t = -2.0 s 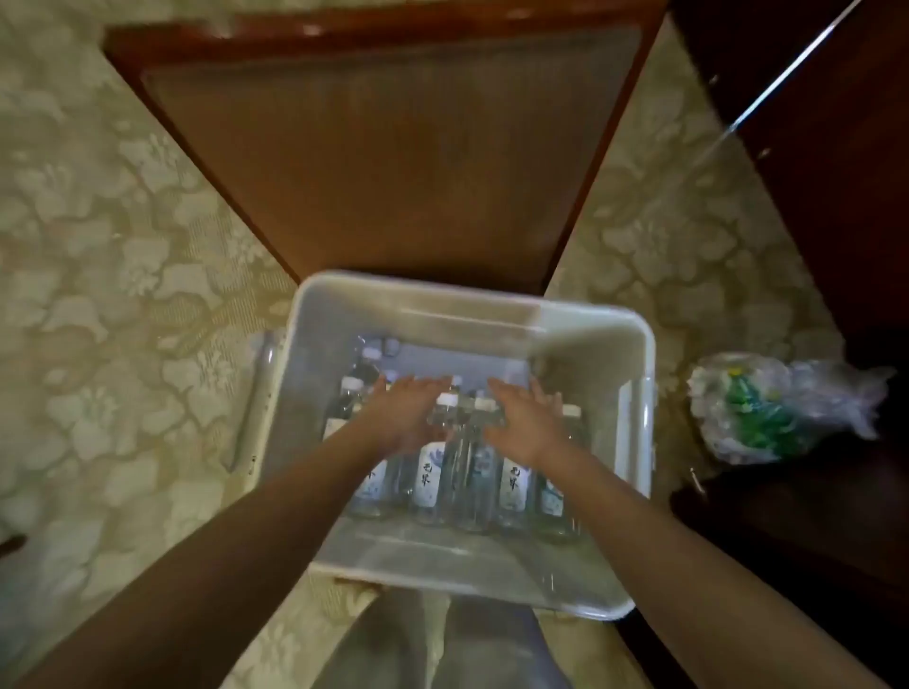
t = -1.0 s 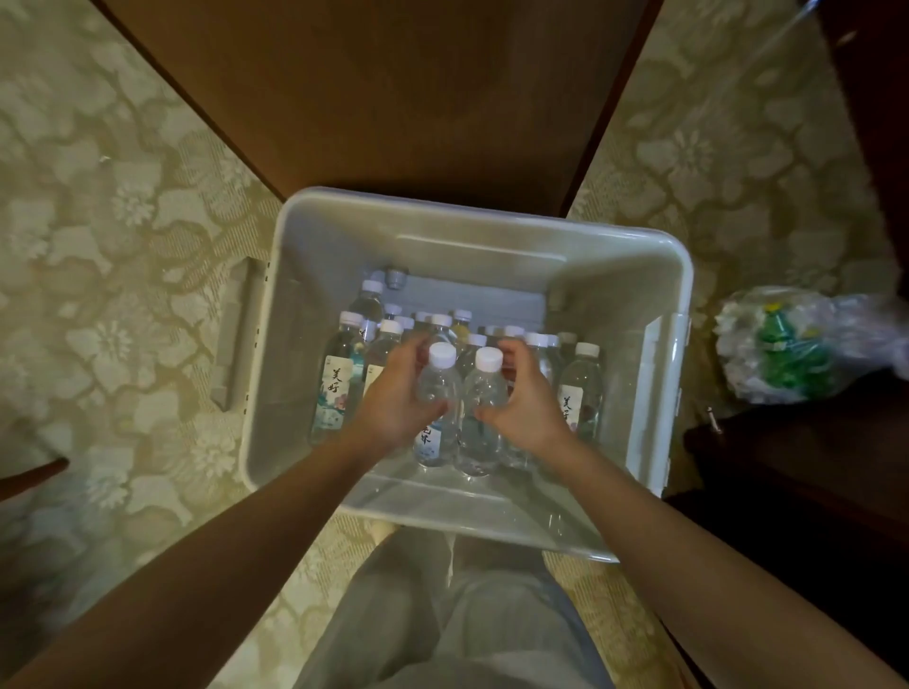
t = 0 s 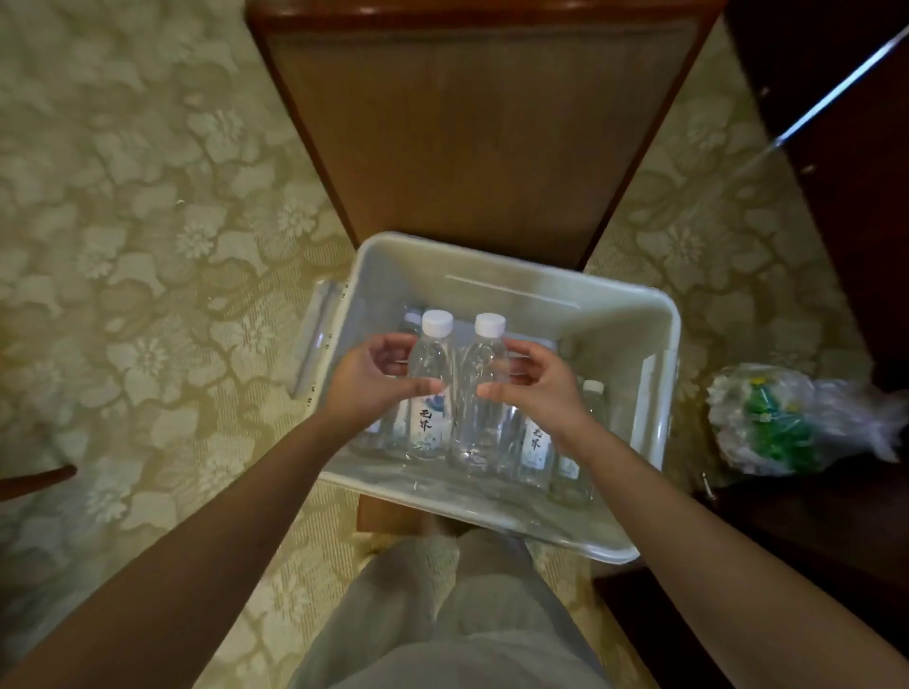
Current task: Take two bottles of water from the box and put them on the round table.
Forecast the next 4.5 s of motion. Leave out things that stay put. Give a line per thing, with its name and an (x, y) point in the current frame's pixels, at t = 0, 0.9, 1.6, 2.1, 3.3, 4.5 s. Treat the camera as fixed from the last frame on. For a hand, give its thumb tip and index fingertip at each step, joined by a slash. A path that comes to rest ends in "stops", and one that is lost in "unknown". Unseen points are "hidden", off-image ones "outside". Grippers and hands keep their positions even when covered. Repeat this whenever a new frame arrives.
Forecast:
clear water bottle with white cap and blue label: (430, 386) outside outside outside outside outside
clear water bottle with white cap and blue label: (481, 393) outside outside outside outside outside
left hand: (441, 392)/(418, 349) outside outside outside outside outside
right hand: (476, 396)/(499, 347) outside outside outside outside outside

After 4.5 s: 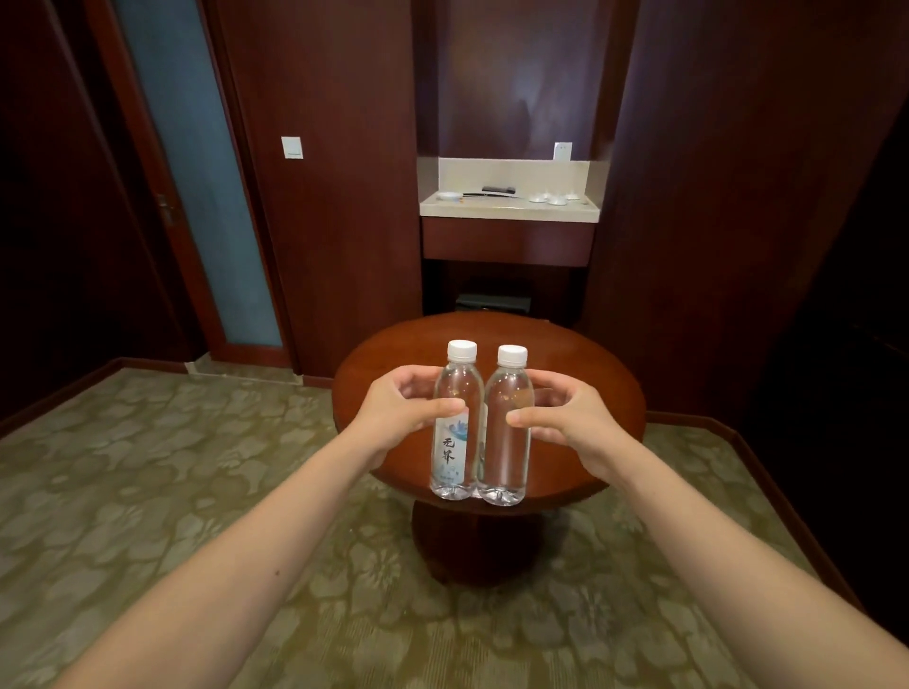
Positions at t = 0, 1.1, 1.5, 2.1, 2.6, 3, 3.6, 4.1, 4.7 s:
clear water bottle with white cap and blue label: (456, 422) (453, 332) (452, 343) stops
clear water bottle with white cap and blue label: (507, 426) (478, 348) (477, 362) stops
left hand: (463, 406)/(447, 375) (455, 325)/(446, 312) (454, 340)/(445, 326) (458, 329)/(455, 319) stops
right hand: (508, 425)/(514, 376) (473, 329)/(481, 312) (472, 345)/(478, 324) (473, 337)/(479, 325) (470, 322)/(480, 322) (474, 330)/(472, 327) (474, 333)/(468, 323) stops

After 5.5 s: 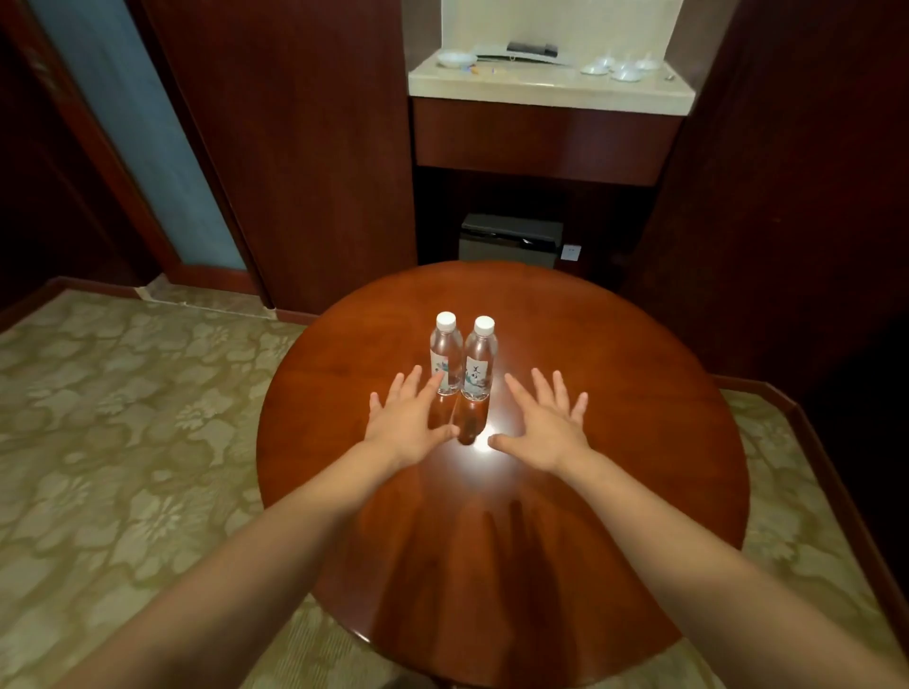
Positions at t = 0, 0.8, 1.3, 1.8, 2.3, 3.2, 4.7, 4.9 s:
left hand: (460, 423)/(439, 363) (625, 595)/(635, 492) outside unknown
right hand: (486, 437)/(507, 369) (669, 630)/(745, 545) outside unknown

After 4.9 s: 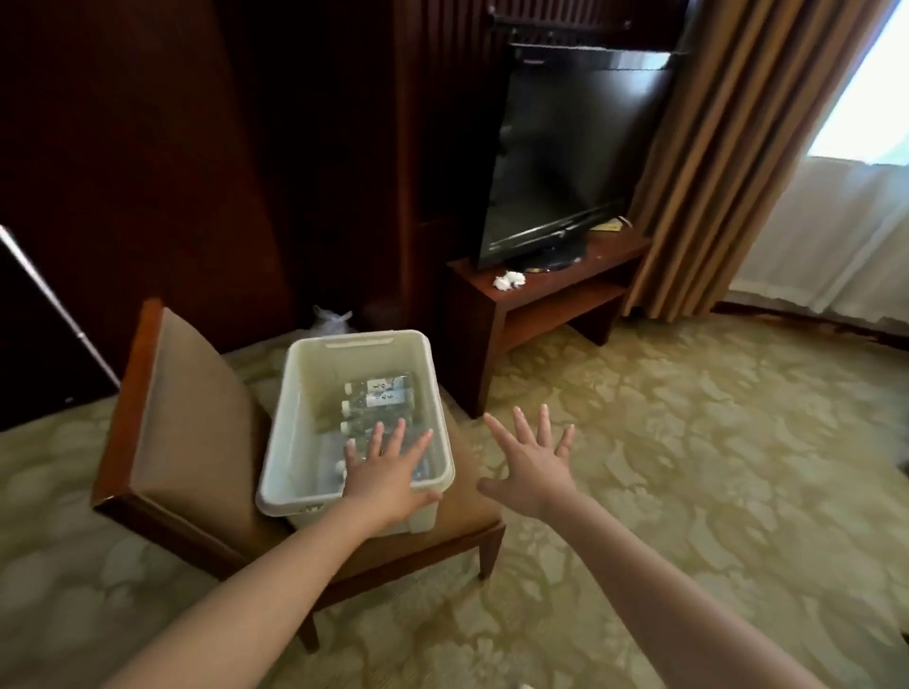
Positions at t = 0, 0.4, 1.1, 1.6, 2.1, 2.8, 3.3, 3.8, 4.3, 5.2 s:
clear water bottle with pink and teal label: hidden hidden (412, 496) (412, 496) (412, 496) (396, 497) (393, 482) (388, 451) (381, 399) (662, 472)
clear water bottle with white cap and blue label: hidden hidden (399, 484) (399, 484) (399, 484) (397, 486) (395, 475) (389, 446) (359, 406) (532, 495)
left hand: (442, 487)/(429, 423) (447, 433)/(412, 393) (390, 401)/(345, 394) (369, 415)/(328, 424) (370, 456)/(327, 468) (366, 479)/(328, 497) (381, 466)/(345, 478) (387, 437)/(343, 445) (370, 393)/(335, 422) (618, 522)/(614, 546)
right hand: (477, 476)/(487, 407) (473, 409)/(461, 358) (403, 375)/(372, 348) (372, 384)/(336, 381) (370, 431)/(333, 439) (379, 461)/(343, 475) (388, 446)/(358, 456) (379, 420)/(350, 427) (363, 382)/(341, 387) (561, 452)/(480, 509)

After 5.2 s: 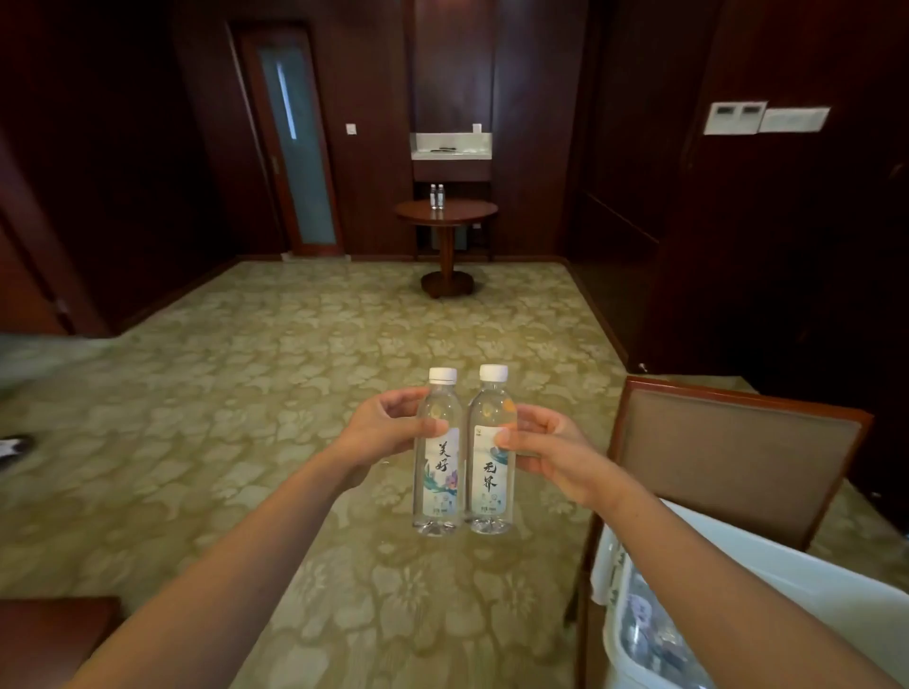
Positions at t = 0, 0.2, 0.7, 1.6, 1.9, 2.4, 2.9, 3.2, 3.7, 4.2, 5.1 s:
clear water bottle with pink and teal label: (439, 452) (368, 445) (309, 408) (416, 266) (426, 238) (438, 210) (454, 192) (455, 189) (451, 174) stops
clear water bottle with white cap and blue label: (491, 450) (428, 440) (366, 407) (439, 279) (446, 249) (455, 224) (466, 203) (466, 198) (461, 184) stops
left hand: (441, 432)/(436, 396) (373, 425)/(366, 388) (310, 390)/(301, 365) (416, 262)/(410, 252) (427, 236)/(423, 229) (440, 212)/(438, 205) (455, 193)/(452, 187) (455, 191)/(453, 185) (452, 177)/(450, 172) (455, 170)/(452, 167) (459, 178)/(456, 174)
right hand: (497, 447)/(500, 414) (429, 434)/(440, 402) (364, 397)/(374, 373) (440, 270)/(443, 263) (447, 242)/(451, 238) (456, 218)/(458, 215) (467, 198)/(468, 196) (466, 194)/(467, 192) (462, 181)/(463, 179) (463, 174)/(464, 170) (466, 180)/(468, 177)

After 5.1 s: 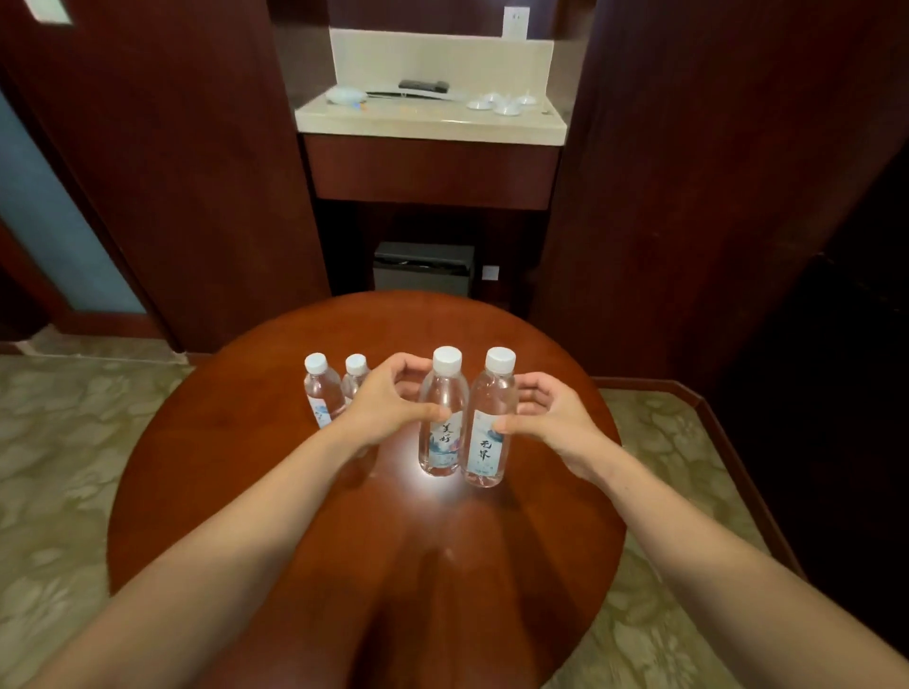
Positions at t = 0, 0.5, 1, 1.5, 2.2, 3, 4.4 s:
clear water bottle with pink and teal label: (443, 413) (449, 376) (445, 389) (443, 392) (410, 394) (394, 390) (407, 401)
clear water bottle with white cap and blue label: (490, 419) (483, 380) (477, 392) (480, 398) (443, 391) (425, 387) (438, 397)
left hand: (447, 418)/(434, 372) (453, 389)/(437, 358) (440, 406)/(433, 374) (441, 376)/(441, 359) (413, 376)/(403, 368) (392, 372)/(395, 359) (396, 540)/(337, 490)
right hand: (495, 431)/(507, 389) (487, 401)/(495, 370) (482, 418)/(485, 381) (484, 397)/(478, 375) (448, 388)/(440, 375) (430, 381)/(423, 364) (425, 527)/(396, 447)

